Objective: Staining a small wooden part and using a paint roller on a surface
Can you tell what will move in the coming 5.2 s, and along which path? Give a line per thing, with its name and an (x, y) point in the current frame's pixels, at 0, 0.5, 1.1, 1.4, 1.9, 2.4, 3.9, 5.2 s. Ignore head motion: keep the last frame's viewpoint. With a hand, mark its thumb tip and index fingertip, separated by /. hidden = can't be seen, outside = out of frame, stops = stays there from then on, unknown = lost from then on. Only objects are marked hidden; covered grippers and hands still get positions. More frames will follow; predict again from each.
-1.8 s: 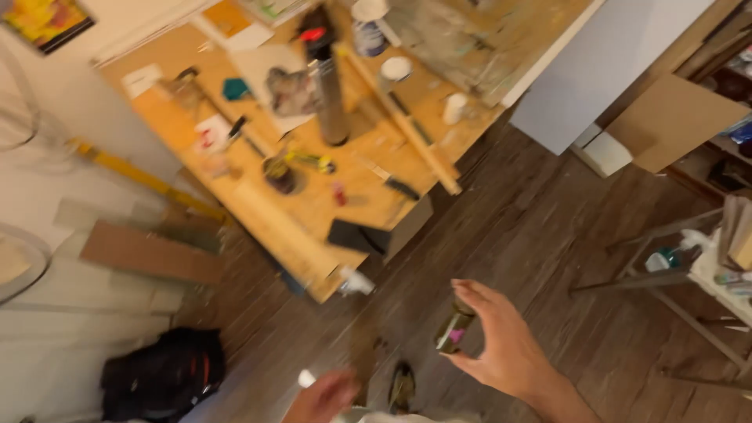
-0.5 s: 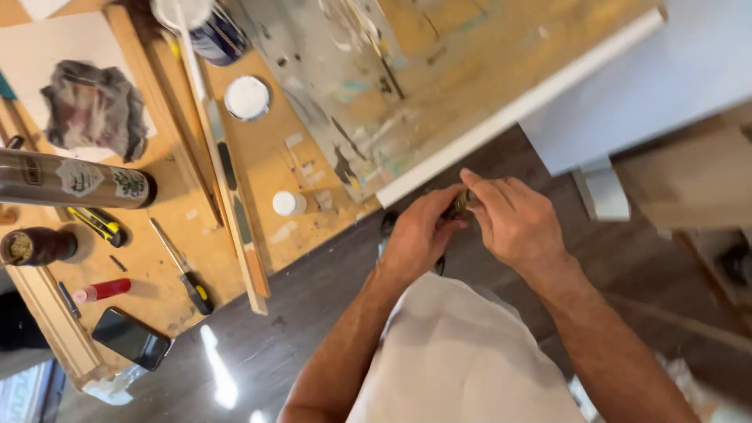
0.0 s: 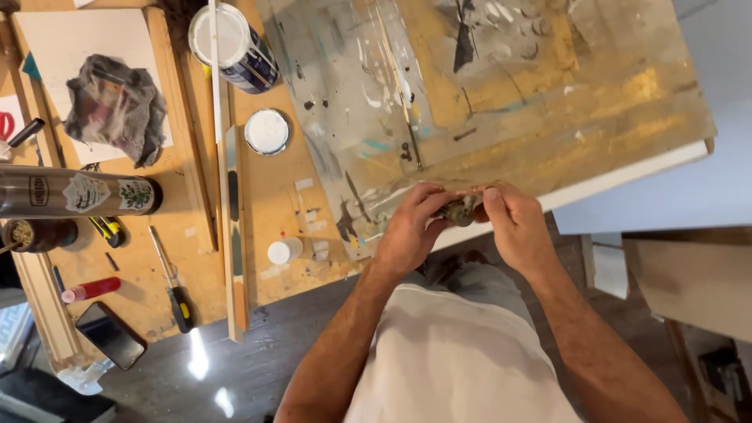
small dark stain bottle: (459, 210) (498, 158) (510, 108) (501, 108) (502, 106) (517, 102) stops
left hand: (449, 223)/(455, 195) (474, 189)/(454, 150) (418, 240)/(390, 218) (399, 248)/(371, 227) (391, 260)/(362, 240) (393, 255)/(364, 236) (393, 244)/(363, 225) (392, 237)/(366, 215)
right hand: (490, 190)/(472, 196) (491, 174)/(492, 144) (515, 128)/(506, 100) (512, 126)/(499, 99) (512, 122)/(500, 95) (525, 120)/(514, 91) (530, 114)/(519, 87) (531, 121)/(523, 92)

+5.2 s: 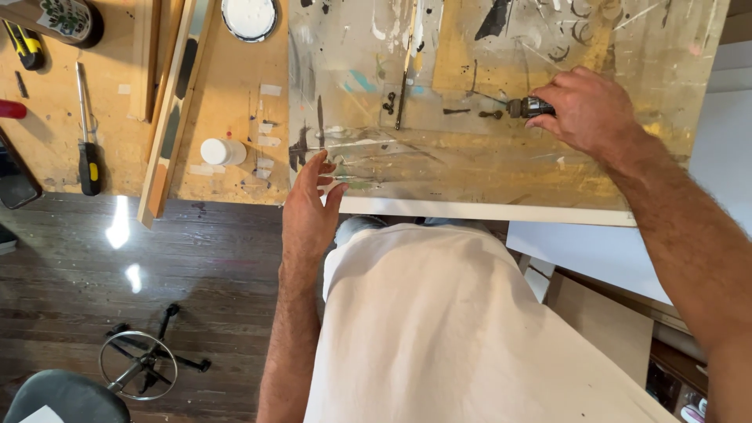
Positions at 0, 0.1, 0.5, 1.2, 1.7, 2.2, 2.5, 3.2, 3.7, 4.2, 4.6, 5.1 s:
small dark stain bottle: (530, 108) (530, 107) (529, 110) (533, 111) (536, 110) (539, 111) (544, 105) (547, 109) (414, 51) (348, 61) stops
left hand: (343, 186)/(325, 153) (341, 185)/(323, 152) (342, 182)/(324, 150) (344, 186)/(326, 153) (344, 187)/(325, 156) (344, 189)/(326, 157) (344, 191)/(325, 158) (351, 195)/(331, 162) (333, 213)/(316, 183) (221, 239)/(288, 186) (235, 283)/(281, 219) (174, 334)/(213, 281)
right hand: (530, 129)/(536, 95) (530, 128)/(536, 94) (530, 128)/(536, 95) (533, 129)/(540, 96) (534, 128)/(543, 97) (536, 128)/(547, 98) (534, 125)/(550, 94) (538, 112)/(552, 84) (410, 68)/(422, 34) (379, 60)/(384, 22) (410, 74)/(344, 98) (369, 139)/(357, 144)

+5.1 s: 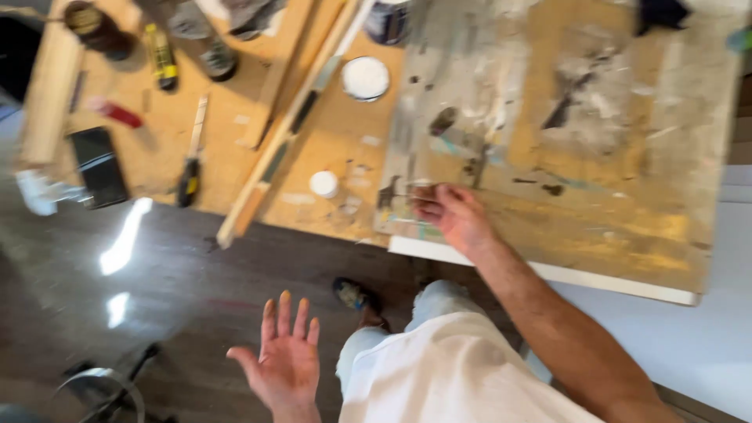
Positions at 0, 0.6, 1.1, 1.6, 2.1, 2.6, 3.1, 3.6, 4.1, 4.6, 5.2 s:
black rag: (662, 14) (662, 14) (662, 14) (662, 14) (658, 5) (488, 146) (253, 342) outside outside outside outside
left hand: (230, 350)/(274, 301) (182, 300)/(237, 256) (279, 270)/(285, 244) (285, 266)/(317, 232) (306, 276)/(306, 257) (293, 286)/(332, 242) (211, 372)/(246, 322) outside outside outside outside
right hand: (443, 188)/(431, 191) (544, 167)/(510, 174) (707, 56)/(636, 36) (661, 28)/(658, 26) (643, 27)/(665, 10) unknown

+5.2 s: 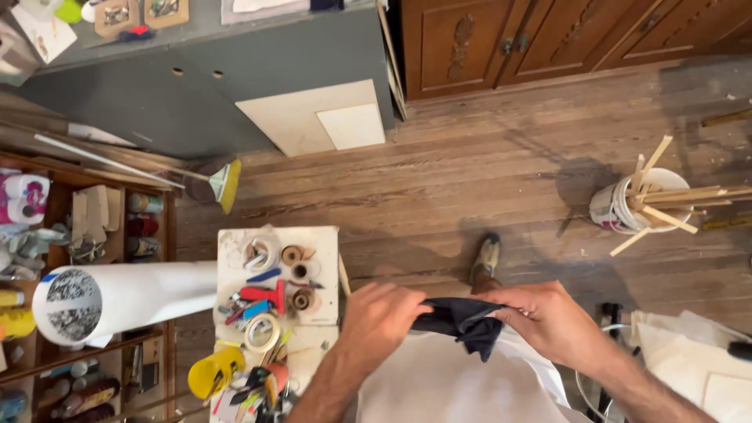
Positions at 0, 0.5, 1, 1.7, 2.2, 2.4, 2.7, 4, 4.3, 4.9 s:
black rag: (462, 322) (465, 184) (438, 109) (416, 49) (537, 136) (572, 227) (578, 345) outside outside outside
small yellow paint roller: hidden hidden outside outside (649, 98) (714, 235) (691, 419) outside outside outside
left hand: (434, 304)/(420, 303) (449, 181)/(427, 200) (414, 113)/(422, 104) (418, 42)/(418, 32) (550, 100)/(566, 120) (594, 218)/(610, 222) (624, 350)/(623, 356) outside outside outside
right hand: (490, 311)/(475, 300) (543, 139)/(558, 149) (470, 23)/(476, 9) (474, 54)/(477, 62) (584, 142)/(569, 130) (618, 235)/(608, 221) (595, 365)/(599, 360) outside outside outside

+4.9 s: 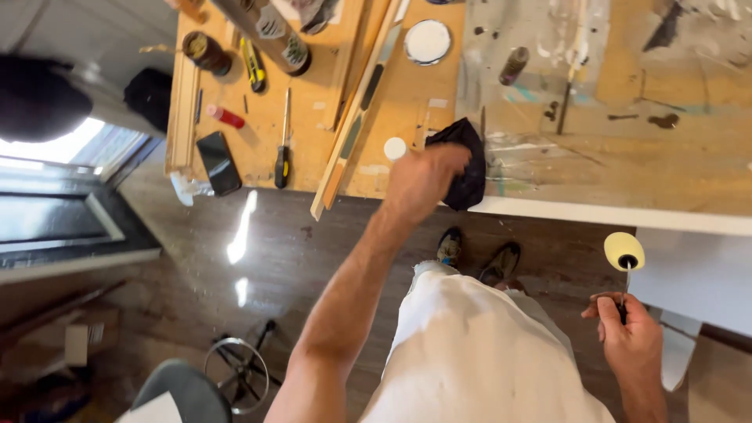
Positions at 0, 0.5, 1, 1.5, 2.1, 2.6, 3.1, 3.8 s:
small yellow paint roller: (625, 257) (681, 204) (556, 258) (506, 265) (520, 260) (563, 319) (466, 341) (408, 358)
clear spray bottle with white trigger: (189, 188) (189, 188) (189, 188) (202, 199) (384, 301) (518, 338) (427, 355) (370, 379)
left hand: (458, 161)/(468, 157) (456, 250)/(460, 243) (215, 209)/(202, 208) (206, 199)/(195, 204) (387, 307)/(393, 290) (519, 347)/(513, 329) (436, 364)/(433, 340) (382, 384)/(380, 359)
right hand: (604, 301)/(594, 307) (646, 249)/(633, 269) (544, 283)/(534, 290) (492, 307)/(484, 310) (527, 296)/(527, 289) (566, 351)/(558, 363) (477, 366)/(478, 367) (423, 375)/(431, 372)

